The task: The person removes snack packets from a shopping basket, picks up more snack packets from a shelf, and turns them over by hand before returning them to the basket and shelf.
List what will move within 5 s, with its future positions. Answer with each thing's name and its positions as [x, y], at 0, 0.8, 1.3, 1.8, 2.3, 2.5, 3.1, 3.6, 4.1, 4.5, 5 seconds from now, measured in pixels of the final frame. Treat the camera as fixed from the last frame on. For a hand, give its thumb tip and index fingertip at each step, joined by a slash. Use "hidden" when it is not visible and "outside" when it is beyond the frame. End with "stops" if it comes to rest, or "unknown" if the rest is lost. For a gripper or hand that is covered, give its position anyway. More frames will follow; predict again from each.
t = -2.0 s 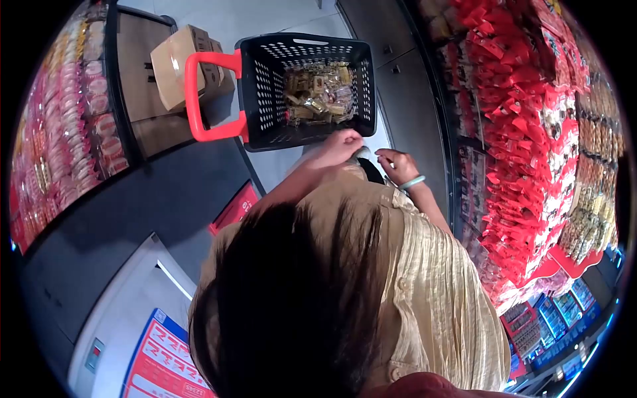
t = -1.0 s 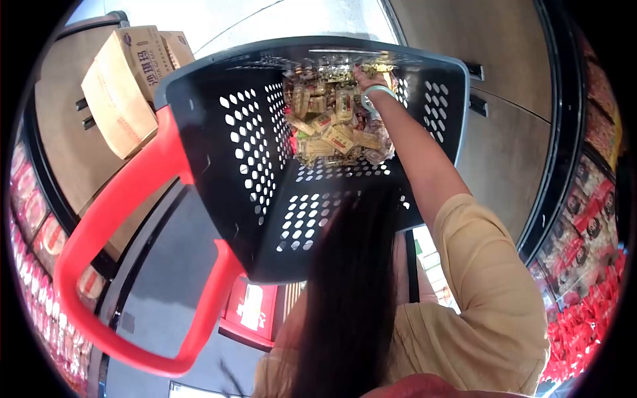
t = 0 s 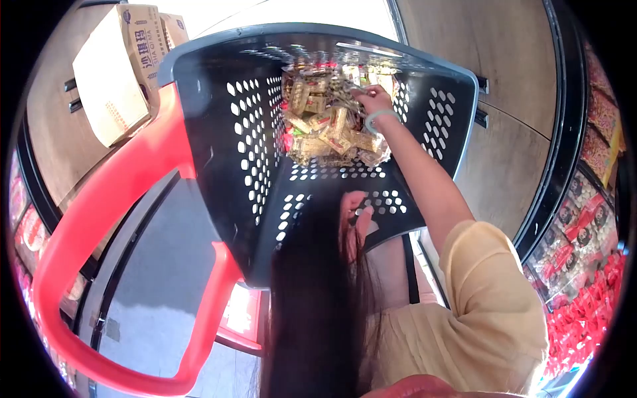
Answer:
clear puffed-grain snack packet with black label: hidden hidden hidden hidden hidden hidden [374, 83] [437, 121] [549, 382] hidden outside
clear puffed-grain snack packet with black label: hidden [325, 189] [329, 194] [334, 194] [343, 193] [339, 194] [337, 197] [361, 215] outside outside outside
clear puffed-grain snack packet with black label: hidden [365, 219] [357, 216] [361, 216] [368, 220] [366, 221] [365, 222] [376, 246] outside outside outside
left hand: [372, 212]/[362, 196] [341, 197]/[333, 182] [345, 198]/[338, 182] [349, 199]/[339, 181] [354, 193]/[343, 176] [355, 192]/[343, 175] [356, 189]/[343, 172] [375, 229]/[365, 194] outside unknown
right hand: [353, 86]/[359, 88] [374, 85]/[372, 71] [370, 78]/[365, 66] [381, 80]/[374, 70] [377, 79]/[371, 64] [378, 85]/[370, 68] [376, 79]/[373, 70] [452, 131]/[455, 120] [534, 393]/[552, 373] unknown

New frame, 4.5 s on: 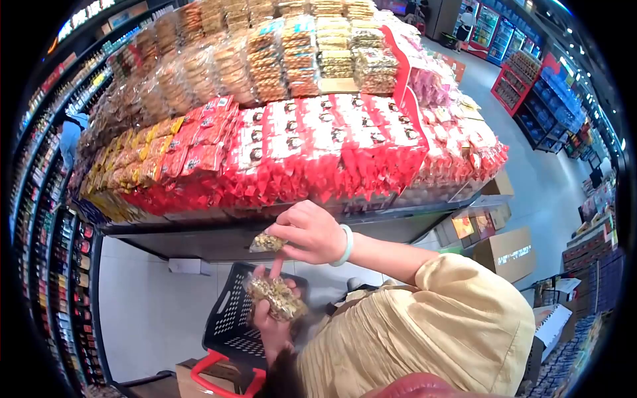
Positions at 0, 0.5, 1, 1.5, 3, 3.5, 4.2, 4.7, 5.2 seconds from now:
clear puffed-grain snack packet with black label: [268, 242] [388, 185] [399, 179] [404, 187] [372, 37] [367, 37] [367, 41] [375, 45] [375, 45]
clear puffed-grain snack packet with black label: [265, 290] [368, 234] [388, 229] [392, 226] [358, 222] [339, 252] [341, 246] [334, 222] [354, 196]
clear puffed-grain snack packet with black label: [287, 305] [384, 257] [399, 251] [401, 249] [376, 243] [359, 264] [360, 261] [356, 239] [378, 216]
left hand: [263, 300]/[261, 263] [372, 247]/[364, 204] [400, 240]/[385, 197] [401, 241]/[395, 201] [362, 225]/[356, 207] [339, 251]/[337, 237] [340, 247]/[338, 234] [336, 221]/[331, 211] [357, 188]/[351, 179]
right hand: [289, 246]/[274, 231] [399, 214]/[387, 201] [420, 177]/[417, 152] [417, 186]/[399, 165] [377, 44]/[376, 31] [374, 49]/[372, 39] [377, 48]/[365, 38] [376, 84]/[364, 71] [392, 203]/[361, 168]

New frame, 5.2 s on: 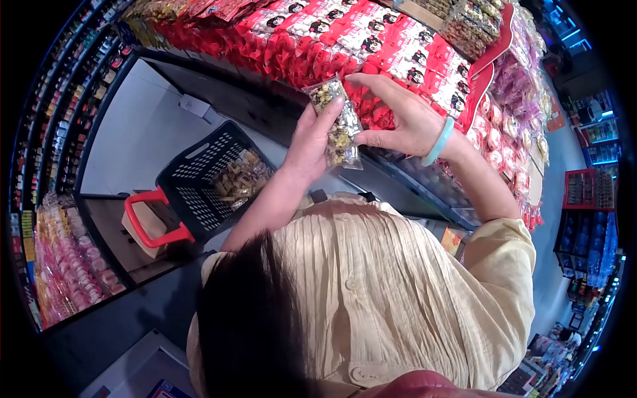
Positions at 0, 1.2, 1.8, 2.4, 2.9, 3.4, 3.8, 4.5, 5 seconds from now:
clear puffed-grain snack packet with black label: [331, 107] [368, 114] [355, 109] [361, 115] [368, 98] [368, 132] [390, 105] [483, 5] [485, 5]
clear puffed-grain snack packet with black label: [343, 147] [329, 150] [336, 159] [336, 164] [350, 169] [332, 181] [334, 174] [301, 183] [302, 185]
left hand: [338, 99]/[344, 89] [315, 103]/[340, 107] [345, 115]/[352, 115] [353, 122]/[359, 116] [364, 129]/[370, 123] [357, 146]/[362, 148] [358, 137]/[366, 140] [299, 146]/[312, 149] [298, 147]/[311, 150]
right hand: [361, 141]/[352, 78] [390, 92]/[360, 118] [383, 97]/[360, 107] [390, 118]/[383, 106] [383, 116]/[374, 103] [395, 150]/[389, 103] [413, 120]/[413, 83] [482, 11]/[491, 4] [486, 16]/outside

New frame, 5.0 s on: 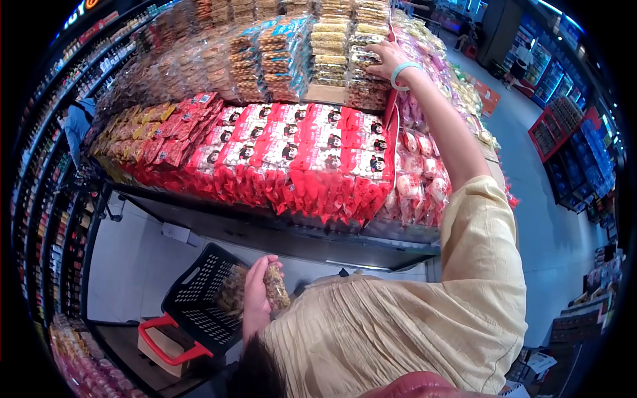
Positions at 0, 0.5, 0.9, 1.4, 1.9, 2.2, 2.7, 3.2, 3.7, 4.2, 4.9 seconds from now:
clear puffed-grain snack packet with black label: [277, 288] [279, 285] [268, 257] [277, 224] [270, 220] [273, 221] [283, 216] [375, 41] [371, 37] [370, 43] [361, 54]
left hand: [263, 260]/[274, 258] [265, 258]/[275, 256] [243, 229]/[256, 227] [240, 208]/[252, 197] [264, 222]/[259, 204] [269, 226]/[262, 203] [279, 217]/[272, 197] [264, 248]/[267, 236] [248, 283]/[251, 275] [258, 279]/[262, 273] [259, 282]/[263, 276]
right hand: [370, 67]/[367, 48] [377, 68]/[366, 54] [326, 120]/[323, 111] [288, 230]/[287, 231] [291, 242]/[282, 221] [298, 241]/[287, 211] [301, 231]/[296, 199] [375, 45]/[396, 36] [374, 50]/[396, 39] [380, 54]/[391, 44] [383, 54]/[392, 44]

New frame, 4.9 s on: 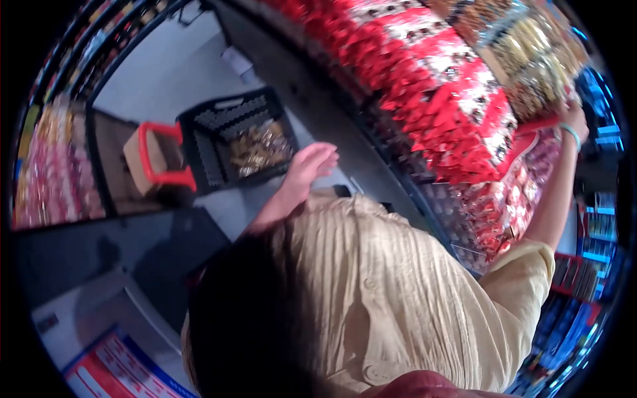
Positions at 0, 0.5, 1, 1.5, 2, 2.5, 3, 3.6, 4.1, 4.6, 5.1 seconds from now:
bunch of clear puffed-grain snack packets: hidden hidden hidden hidden hidden hidden hidden hidden [250, 173] [241, 163] [228, 146]
left hand: [326, 151]/[333, 149] [307, 157]/[313, 157] [269, 163]/[271, 165] [230, 176]/[230, 178] [236, 172]/[234, 176] [247, 176]/[238, 178] [247, 175]/[237, 168] [244, 174]/[238, 167] [244, 173]/[240, 167] [238, 163]/[236, 159] [228, 147]/[225, 145]
right hand: [560, 96]/[569, 98] [485, 81]/[483, 71] [286, 169]/[287, 168] [297, 163]/[296, 165] [271, 159]/[273, 162] [263, 167]/[269, 166] [263, 176]/[271, 175] [259, 174]/[263, 171] [259, 174]/[264, 171] [260, 175]/[264, 172] [256, 172]/[258, 174]

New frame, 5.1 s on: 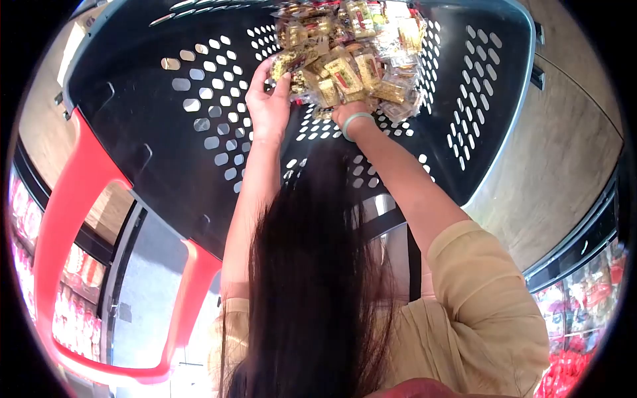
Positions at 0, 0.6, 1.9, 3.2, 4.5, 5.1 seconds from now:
clear puffed-grain snack packet with black label: hidden [376, 110] hidden outside outside hidden
bunch of clear puffed-grain snack packets: [288, 69] [281, 116] hidden outside outside outside
left hand: [288, 75]/[277, 60] [275, 132]/[261, 107] unknown
right hand: [339, 115]/[339, 113] [381, 132]/[389, 123] unknown

